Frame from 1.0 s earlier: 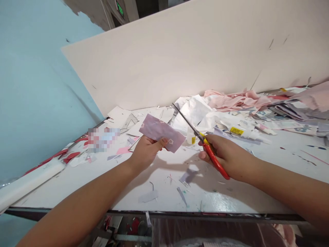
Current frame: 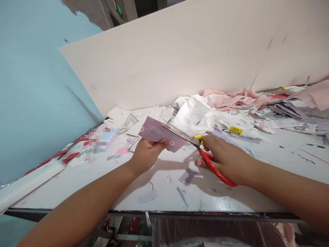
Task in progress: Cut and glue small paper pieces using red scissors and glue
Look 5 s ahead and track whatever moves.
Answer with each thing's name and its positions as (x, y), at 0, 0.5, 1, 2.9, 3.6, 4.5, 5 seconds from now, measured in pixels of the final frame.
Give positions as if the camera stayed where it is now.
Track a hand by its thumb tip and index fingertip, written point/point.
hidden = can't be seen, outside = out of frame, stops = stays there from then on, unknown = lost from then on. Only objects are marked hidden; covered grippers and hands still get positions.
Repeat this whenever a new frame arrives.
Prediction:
purple flower-patterned paper piece: (162, 134) (162, 135) (164, 136) (162, 135) (149, 128) stops
left hand: (169, 140)/(170, 143) (169, 140)/(168, 144) (171, 142)/(172, 144) (168, 140)/(168, 141) (164, 136)/(160, 141) (162, 138)/(156, 145) (162, 137)/(151, 147)

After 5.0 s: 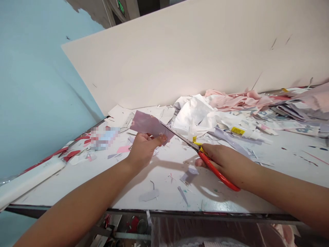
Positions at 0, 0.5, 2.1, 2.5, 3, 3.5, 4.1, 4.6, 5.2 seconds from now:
red and yellow scissors: (199, 151) (199, 150) (202, 149) (204, 143) (196, 146) (193, 143) (192, 144) (192, 143) (196, 142)
purple flower-patterned paper piece: (152, 128) (151, 127) (156, 129) (163, 128) (155, 125) (156, 125) (156, 126) (158, 125) (155, 124)
left hand: (164, 136)/(153, 147) (164, 136)/(157, 145) (169, 139)/(163, 144) (171, 140)/(161, 128) (168, 137)/(156, 125) (167, 137)/(156, 128) (168, 138)/(157, 128) (167, 136)/(157, 126) (164, 134)/(155, 126)
right hand: (196, 159)/(207, 163) (195, 160)/(208, 160) (197, 156)/(207, 162) (197, 157)/(205, 156) (190, 159)/(204, 158) (188, 155)/(202, 154) (191, 152)/(200, 154) (189, 151)/(200, 156) (188, 154)/(196, 152)

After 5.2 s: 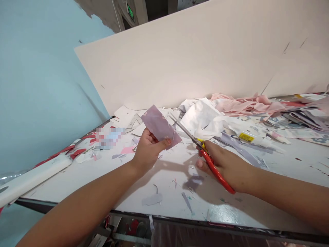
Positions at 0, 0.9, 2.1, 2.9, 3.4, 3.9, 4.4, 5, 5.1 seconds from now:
red and yellow scissors: (203, 148) (202, 139) (208, 132) (195, 143) (192, 147) stops
purple flower-patterned paper piece: (161, 127) (175, 155) (180, 146) (167, 135) (165, 133) (166, 135) stops
left hand: (170, 138)/(161, 129) (164, 133)/(175, 135) (169, 141)/(169, 135) (164, 131)/(160, 130) (162, 130)/(158, 126) (163, 131)/(160, 127) stops
right hand: (195, 160)/(203, 158) (183, 154)/(189, 150) (187, 144)/(193, 139) (181, 155)/(189, 156) (182, 157)/(195, 160) (182, 158)/(194, 159) (183, 158)/(195, 160) stops

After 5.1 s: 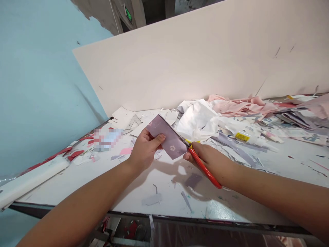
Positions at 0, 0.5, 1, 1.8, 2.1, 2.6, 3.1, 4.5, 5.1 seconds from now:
red and yellow scissors: (191, 149) (190, 149) (190, 149) (187, 149) (188, 150) (189, 150) (189, 145) (193, 143) (192, 142)
right hand: (182, 155)/(194, 159) (184, 155)/(195, 161) (184, 155)/(194, 161) (185, 159)/(193, 160) (185, 157)/(196, 159) (186, 154)/(197, 158) (188, 149)/(196, 154) (186, 150)/(192, 153) (186, 150)/(195, 155)

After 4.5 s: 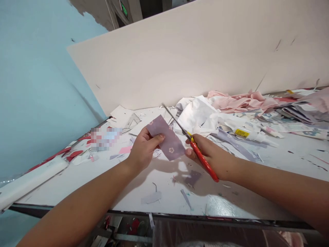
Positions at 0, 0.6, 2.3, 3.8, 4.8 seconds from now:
red and yellow scissors: (191, 141) (191, 140) (195, 147) stops
purple flower-patterned paper piece: (166, 138) (163, 138) (158, 137) (158, 140) (158, 141)
left hand: (164, 134)/(161, 129) (161, 132)/(161, 130) (156, 131)/(157, 129) (163, 135)/(159, 133) (162, 135)/(159, 133)
right hand: (184, 148)/(191, 150) (185, 147)/(194, 152) (189, 153)/(197, 158) (190, 158)/(202, 155) (192, 158)/(203, 156)

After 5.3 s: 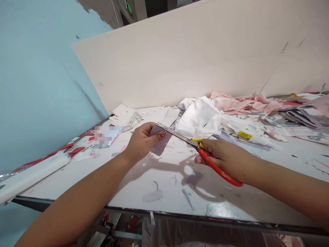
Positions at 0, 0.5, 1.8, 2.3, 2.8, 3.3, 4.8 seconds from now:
purple flower-patterned paper piece: (160, 140) (160, 140) (165, 144) (164, 144) (165, 145) (165, 145) (167, 155)
left hand: (166, 133)/(162, 132) (166, 133)/(161, 131) (172, 139)/(168, 135) (171, 139)/(168, 137) (171, 139)/(167, 137) (171, 139)/(167, 137) (170, 134)/(172, 137)
right hand: (195, 155)/(207, 159) (196, 154)/(210, 159) (192, 163)/(204, 154) (194, 161)/(203, 149) (194, 158)/(206, 155) (196, 156)/(210, 159) (192, 155)/(200, 159)

